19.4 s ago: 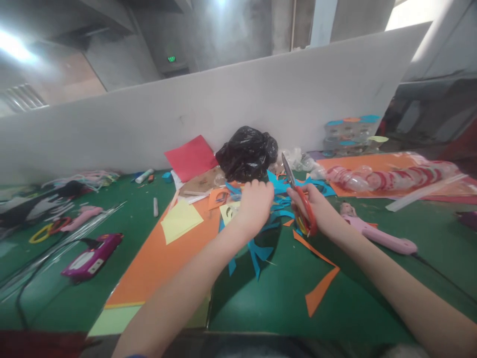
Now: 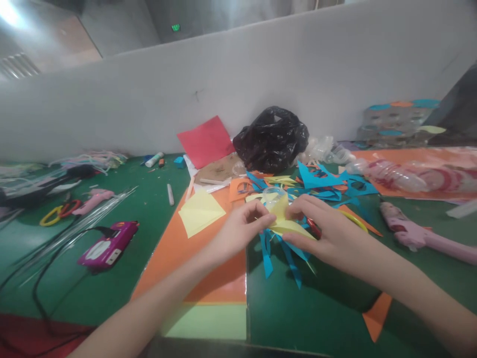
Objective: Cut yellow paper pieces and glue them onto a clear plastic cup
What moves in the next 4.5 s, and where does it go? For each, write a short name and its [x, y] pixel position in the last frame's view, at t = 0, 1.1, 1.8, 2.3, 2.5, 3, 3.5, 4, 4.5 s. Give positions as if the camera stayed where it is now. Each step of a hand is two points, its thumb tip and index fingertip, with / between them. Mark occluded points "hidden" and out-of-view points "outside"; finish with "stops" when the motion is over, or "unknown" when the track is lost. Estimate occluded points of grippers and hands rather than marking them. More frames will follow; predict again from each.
yellow paper cutout: [288, 229] [282, 189] [279, 193] [275, 185] [276, 187] [276, 189] [273, 196] stops
left hand: [278, 214]/[266, 223] [270, 201]/[270, 201] [267, 177]/[266, 181] [259, 179]/[257, 185] [259, 178]/[249, 191] [261, 182]/[250, 195] [258, 187]/[250, 198] stops
right hand: [282, 230]/[291, 225] [295, 193]/[297, 195] [287, 178]/[299, 193] [287, 182]/[301, 200] [287, 179]/[302, 198] [286, 181]/[304, 199] [283, 188]/[300, 203] [283, 189]/[298, 206] [287, 190]/[283, 176]

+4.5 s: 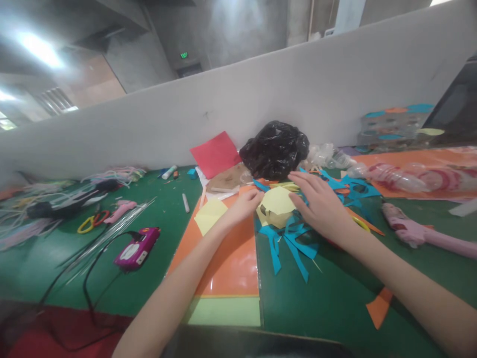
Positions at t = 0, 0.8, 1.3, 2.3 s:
red and yellow scissors: [356, 221] [356, 221] [356, 221] [319, 219]
left hand: [266, 194]/[257, 204] [266, 194]/[259, 205] [257, 183]/[259, 189] [282, 214]/[287, 203]
right hand: [291, 194]/[286, 182] [272, 216]/[269, 197] [274, 216]/[271, 194] [322, 223]/[333, 221]

